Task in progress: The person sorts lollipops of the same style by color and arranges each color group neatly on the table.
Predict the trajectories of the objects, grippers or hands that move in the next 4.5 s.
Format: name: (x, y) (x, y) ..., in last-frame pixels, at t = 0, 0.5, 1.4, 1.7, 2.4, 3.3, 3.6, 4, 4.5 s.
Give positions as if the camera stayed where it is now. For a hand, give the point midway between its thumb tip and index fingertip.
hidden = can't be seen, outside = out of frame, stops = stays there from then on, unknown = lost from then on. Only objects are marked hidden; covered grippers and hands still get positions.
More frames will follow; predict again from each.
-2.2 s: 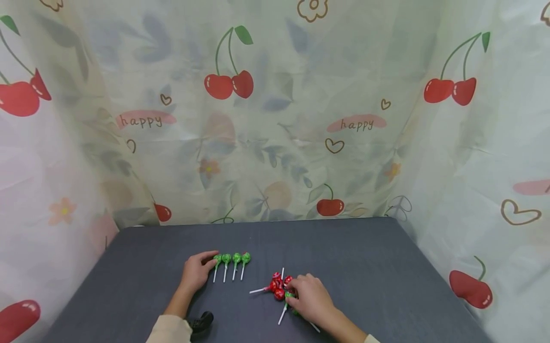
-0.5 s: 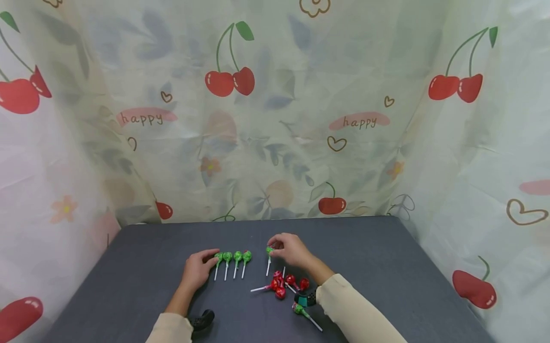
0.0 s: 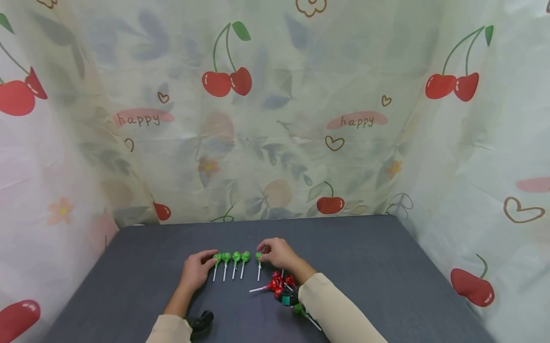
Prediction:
right hand: (259, 253) (256, 253) (254, 252) (254, 252) (254, 250) (247, 252) stops

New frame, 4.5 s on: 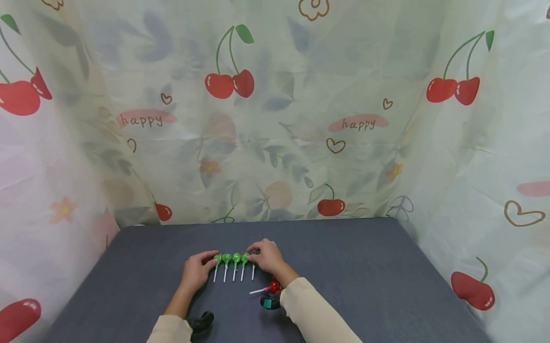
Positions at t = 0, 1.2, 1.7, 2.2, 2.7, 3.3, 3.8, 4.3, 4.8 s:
green lollipop: hidden (302, 313) (302, 313) (302, 314) (300, 310) (281, 268) (273, 256) (267, 260) (263, 262)
right hand: (249, 252) (274, 258) (285, 284) (292, 306) (291, 303) (274, 261) (270, 247) (266, 252) (262, 253)

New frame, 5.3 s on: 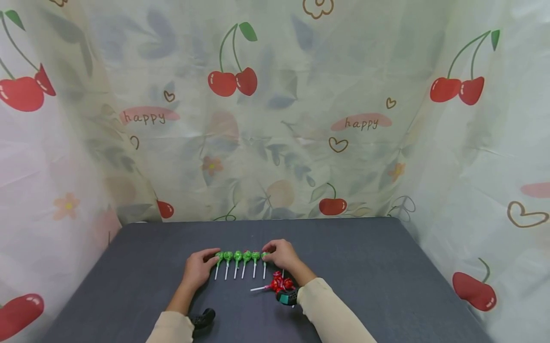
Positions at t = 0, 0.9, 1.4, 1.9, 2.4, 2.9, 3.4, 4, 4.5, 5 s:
red lollipop: (279, 276) (279, 276) (279, 276) (279, 276) (279, 277) (280, 280) (284, 286) (283, 284) (283, 280) (285, 287)
right hand: (263, 252) (264, 252) (267, 249) (273, 254) (274, 269) (275, 274) (278, 278) (275, 275) (276, 273) (279, 280)

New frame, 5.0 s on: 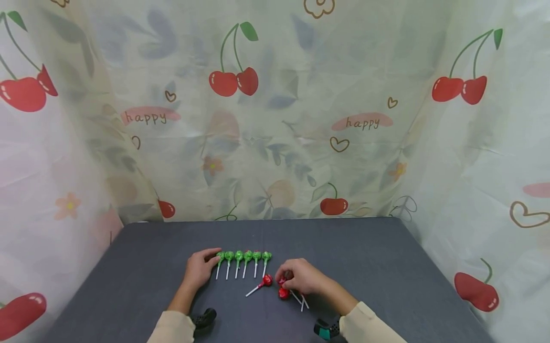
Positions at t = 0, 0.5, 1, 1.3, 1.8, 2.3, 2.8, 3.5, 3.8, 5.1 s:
red lollipop: (286, 287) (288, 292) (287, 294) (286, 287) (286, 269) (286, 257) (288, 257) (297, 260) (297, 260) hidden
right hand: (280, 280) (283, 287) (280, 288) (280, 279) (282, 260) (282, 247) (286, 247) (294, 250) (294, 250) (278, 251)

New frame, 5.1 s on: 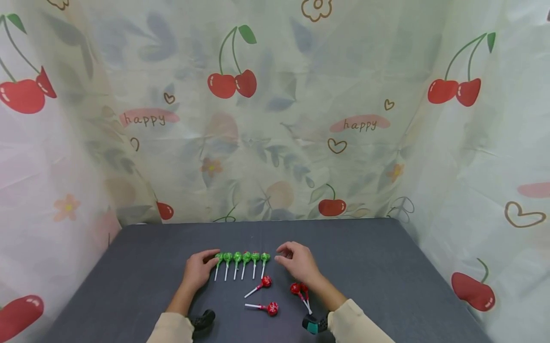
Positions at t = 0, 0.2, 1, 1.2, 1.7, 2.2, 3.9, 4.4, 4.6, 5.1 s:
red lollipop: (262, 285) (262, 285) (261, 286) (262, 289) (265, 290) (266, 289) (307, 258) stops
right hand: (277, 252) (272, 259) (265, 279) (266, 280) (263, 281) (268, 278) (304, 249) (301, 252) (301, 252) (301, 247)

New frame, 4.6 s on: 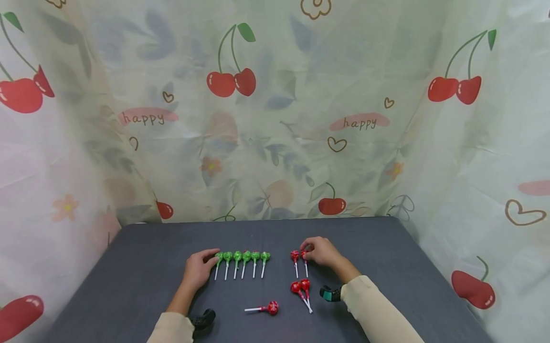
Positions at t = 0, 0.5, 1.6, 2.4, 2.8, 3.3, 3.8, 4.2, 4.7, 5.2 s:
red lollipop: (267, 308) (267, 308) (267, 308) (266, 308) (266, 310) (276, 295) (293, 267) (304, 256) (315, 253) (314, 259)
right hand: (301, 251) (301, 246) (276, 267) (266, 300) (266, 304) (275, 287) (291, 261) (302, 250) (312, 246) (309, 250)

